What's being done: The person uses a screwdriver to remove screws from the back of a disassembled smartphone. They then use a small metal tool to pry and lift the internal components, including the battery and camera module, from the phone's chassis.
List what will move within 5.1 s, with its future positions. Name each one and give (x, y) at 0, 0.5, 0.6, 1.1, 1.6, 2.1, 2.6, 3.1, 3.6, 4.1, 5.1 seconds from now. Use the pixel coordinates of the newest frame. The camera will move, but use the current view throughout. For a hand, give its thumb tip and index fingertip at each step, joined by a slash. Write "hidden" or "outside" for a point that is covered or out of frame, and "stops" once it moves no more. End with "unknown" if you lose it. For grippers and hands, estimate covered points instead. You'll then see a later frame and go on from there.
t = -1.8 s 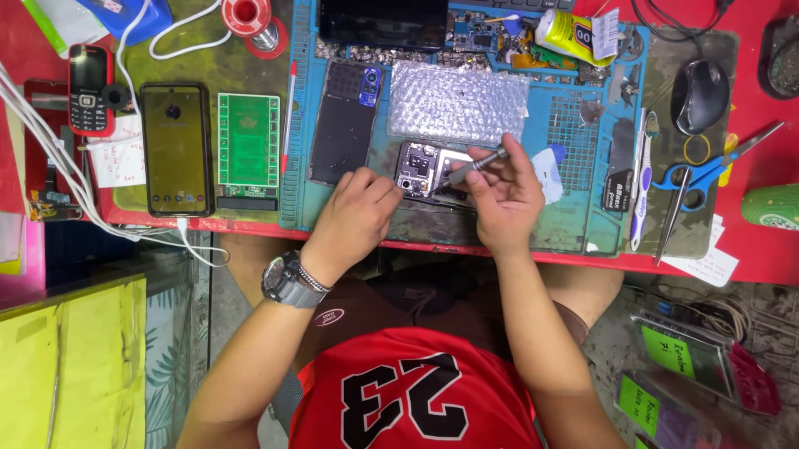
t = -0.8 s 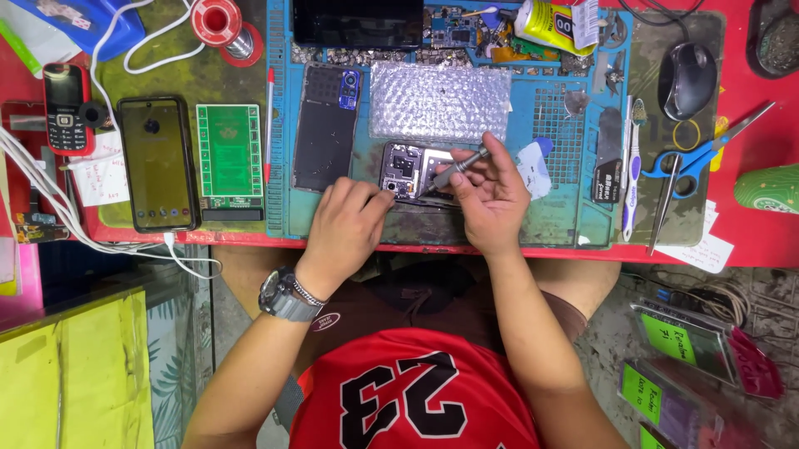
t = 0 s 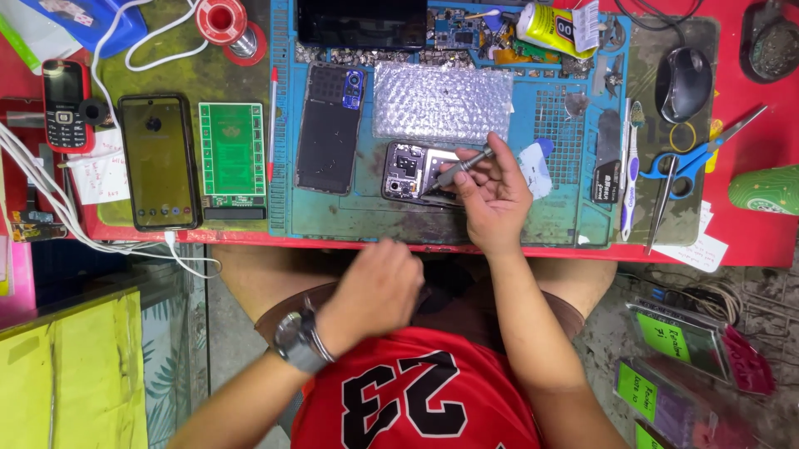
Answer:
small grey precision screwdriver: (461, 168) (435, 164) (434, 166) (405, 183) (395, 180) (395, 179) (419, 169) (433, 158) (409, 160) (394, 177) (384, 178)
left hand: (420, 280)/(409, 278) (382, 270)/(377, 264) (372, 273)/(378, 254) (388, 214)/(385, 191) (408, 203)/(397, 179) (408, 203)/(397, 185) (403, 200)/(395, 190) (318, 167)/(320, 163) (313, 171)/(320, 165) (308, 175)/(316, 163) (314, 188)/(318, 181)
right hand: (461, 176)/(494, 136) (433, 174)/(463, 136) (432, 175)/(460, 138) (405, 185)/(400, 178) (395, 185)/(400, 182) (399, 184)/(398, 179) (422, 179)/(429, 146) (437, 165)/(459, 126) (411, 169)/(424, 133) (393, 183)/(389, 163) (383, 186)/(382, 175)

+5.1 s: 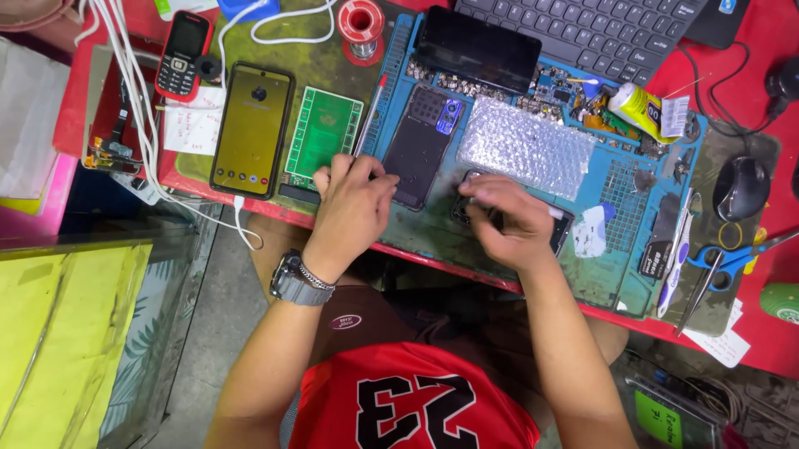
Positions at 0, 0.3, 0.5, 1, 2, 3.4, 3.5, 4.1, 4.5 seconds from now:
left hand: (391, 190)/(395, 185) (393, 196)/(394, 189) (394, 198)/(402, 181) (395, 198)/(401, 185) (457, 230)/(451, 215) (460, 222)/(455, 208) (461, 222)/(458, 204) (461, 222)/(455, 212) (464, 220)/(458, 211)
right hand: (466, 206)/(474, 195) (465, 207)/(476, 191) (455, 214)/(472, 191) (471, 206)/(486, 189) (477, 200)/(492, 176) (467, 212)/(480, 193) (465, 206)/(478, 196) stops

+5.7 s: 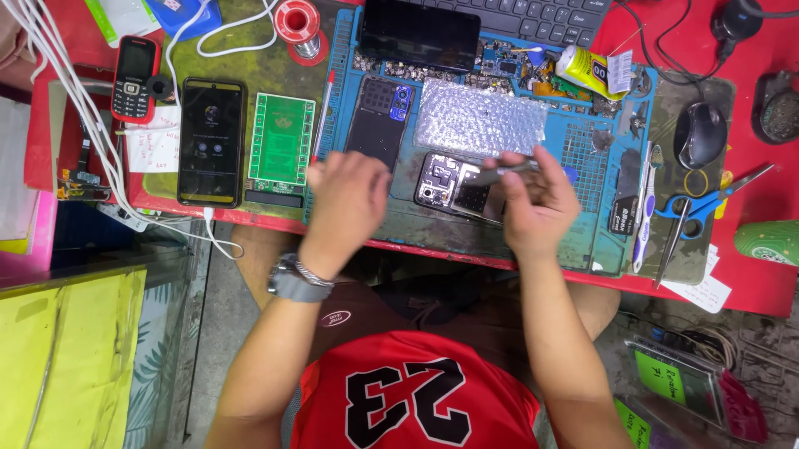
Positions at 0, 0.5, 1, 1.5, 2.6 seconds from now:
small grey precision screwdriver: (502, 171) (554, 191) (543, 191) (496, 173) (494, 200)
left hand: (387, 176)/(386, 176) (353, 163)/(358, 161) (374, 171)/(369, 169) (435, 212)/(432, 191) (447, 204)/(450, 183)
right hand: (504, 177)/(537, 148) (565, 192)/(600, 170) (555, 192)/(590, 170) (504, 174)/(535, 149) (496, 204)/(498, 191)

